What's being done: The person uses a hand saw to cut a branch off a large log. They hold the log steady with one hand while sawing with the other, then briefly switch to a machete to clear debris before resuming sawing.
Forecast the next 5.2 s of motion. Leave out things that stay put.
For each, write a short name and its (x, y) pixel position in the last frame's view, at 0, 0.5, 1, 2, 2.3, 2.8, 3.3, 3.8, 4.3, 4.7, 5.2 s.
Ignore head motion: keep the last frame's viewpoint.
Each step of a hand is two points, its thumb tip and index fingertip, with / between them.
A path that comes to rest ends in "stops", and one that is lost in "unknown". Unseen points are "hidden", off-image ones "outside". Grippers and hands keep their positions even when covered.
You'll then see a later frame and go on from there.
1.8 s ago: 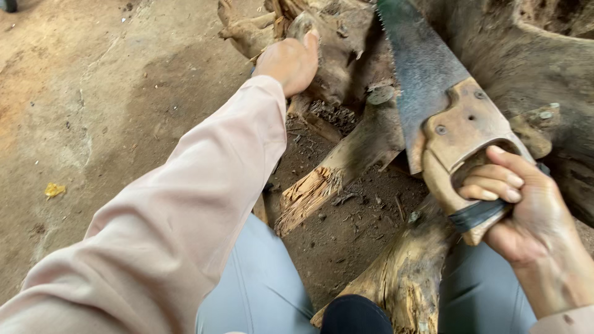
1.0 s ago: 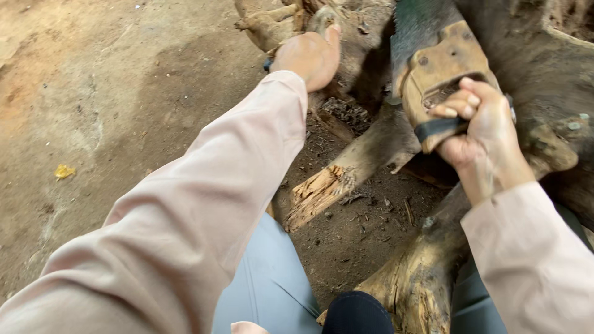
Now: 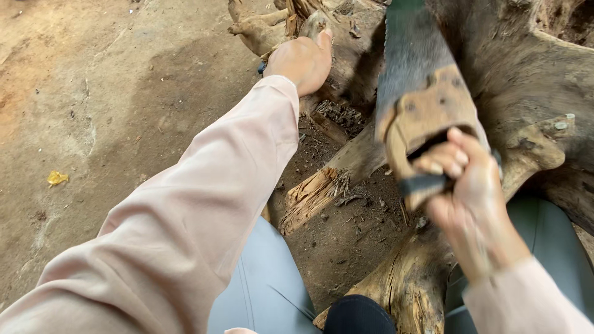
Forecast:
hand saw with wooden handle: (422, 83) (426, 60) (421, 31) (424, 20) (442, 81) (444, 88) (439, 82) (437, 63) (434, 50) (428, 31) (425, 36)
right hand: (454, 126)/(469, 145) (464, 92)/(472, 105) (452, 67)/(458, 72) (462, 51)/(473, 57) (484, 122)/(502, 135) (485, 129)/(499, 138) (483, 129)/(496, 138) (483, 111)/(485, 115) (477, 96)/(489, 109) (458, 66)/(474, 77) (456, 71)/(471, 81)

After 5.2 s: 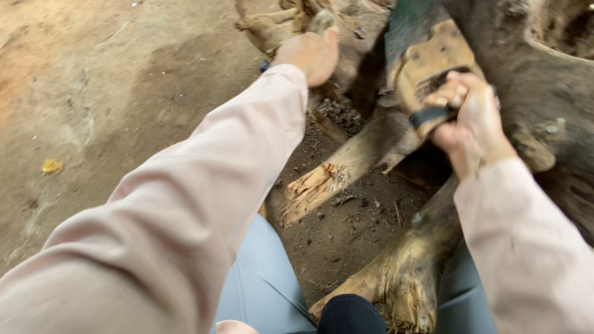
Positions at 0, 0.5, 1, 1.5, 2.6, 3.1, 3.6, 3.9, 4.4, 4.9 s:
hand saw with wooden handle: (425, 39) (425, 39) (424, 47) (426, 65) (542, 168) (526, 185) (529, 204) (528, 184) (541, 153) (470, 98)
left hand: (331, 29)/(311, 53) (331, 27)/(316, 57) (330, 29)/(316, 59) (331, 28)/(318, 57) (388, 32)/outside (367, 20)/(350, 9) (296, 87)/(272, 71) (290, 90)/(261, 72) (310, 33)/(269, 8) outside
right hand: (453, 74)/(467, 84) (453, 81)/(471, 92) (457, 88)/(472, 98) (458, 107)/(473, 120) outside (585, 279)/outside (584, 303)/outside (584, 282)/outside outside (522, 145)/(535, 171)

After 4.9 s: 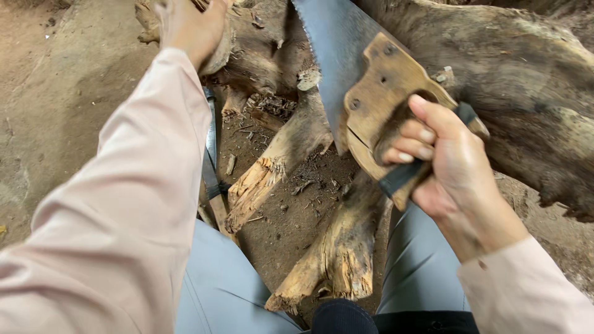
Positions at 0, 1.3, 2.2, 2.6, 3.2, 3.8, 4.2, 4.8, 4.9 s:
hand saw with wooden handle: (364, 67) (356, 55) (319, 8) (344, 37) (332, 36) (321, 8) (365, 82) (351, 60) (325, 23)
left hand: outside outside/(184, 12) outside/(179, 16) outside/(186, 18) outside/(185, 18) outside/(183, 16) outside/(181, 14) outside/(182, 15) outside/(185, 17)
right hand: (418, 101)/(433, 122) (409, 80)/(420, 95) (361, 34)/(372, 41) (385, 67)/(395, 76) (371, 65)/(378, 71) (358, 37)/(372, 45) (409, 115)/(417, 119) (395, 92)/(405, 99) (369, 62)/(379, 69)

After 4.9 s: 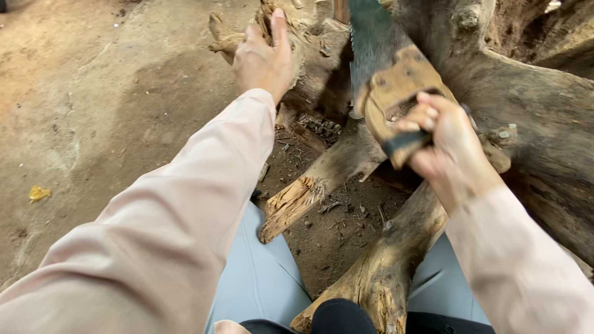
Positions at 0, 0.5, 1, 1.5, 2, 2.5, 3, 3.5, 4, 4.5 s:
hand saw with wooden handle: (390, 61) (393, 79) (404, 83) (413, 103) (419, 119) (419, 116) (409, 91) (401, 76) (391, 42) (390, 37)
left hand: (275, 16)/(257, 35) (275, 16)/(257, 36) (287, 26)/(258, 22) (274, 17)/(258, 37) (275, 16)/(257, 35) (275, 15)/(254, 32) (276, 16)/(256, 34) (275, 16)/(255, 34) (278, 14)/(253, 32) (278, 16)/(258, 37)
right hand: (426, 104)/(436, 112) (428, 120)/(434, 126) (441, 121)/(449, 129) (451, 140)/(464, 150) (464, 159)/(477, 166) (462, 155)/(477, 165) (450, 133)/(459, 139) (440, 116)/(452, 125) (425, 77)/(436, 83) (421, 69)/(431, 75)

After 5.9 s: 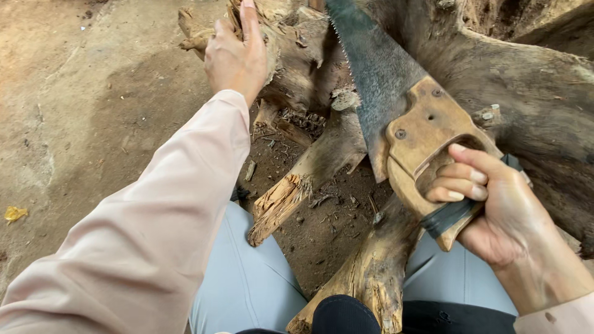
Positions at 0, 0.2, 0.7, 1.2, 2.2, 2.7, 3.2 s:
hand saw with wooden handle: (407, 104) (376, 47) (394, 74) (415, 108) (391, 78) (377, 50) (367, 31)
right hand: (452, 141)/(461, 145) (415, 80)/(429, 87) (439, 108)/(453, 116) (466, 147)/(478, 153) (438, 119)/(453, 128) (420, 87)/(435, 95) (405, 60)/(416, 64)

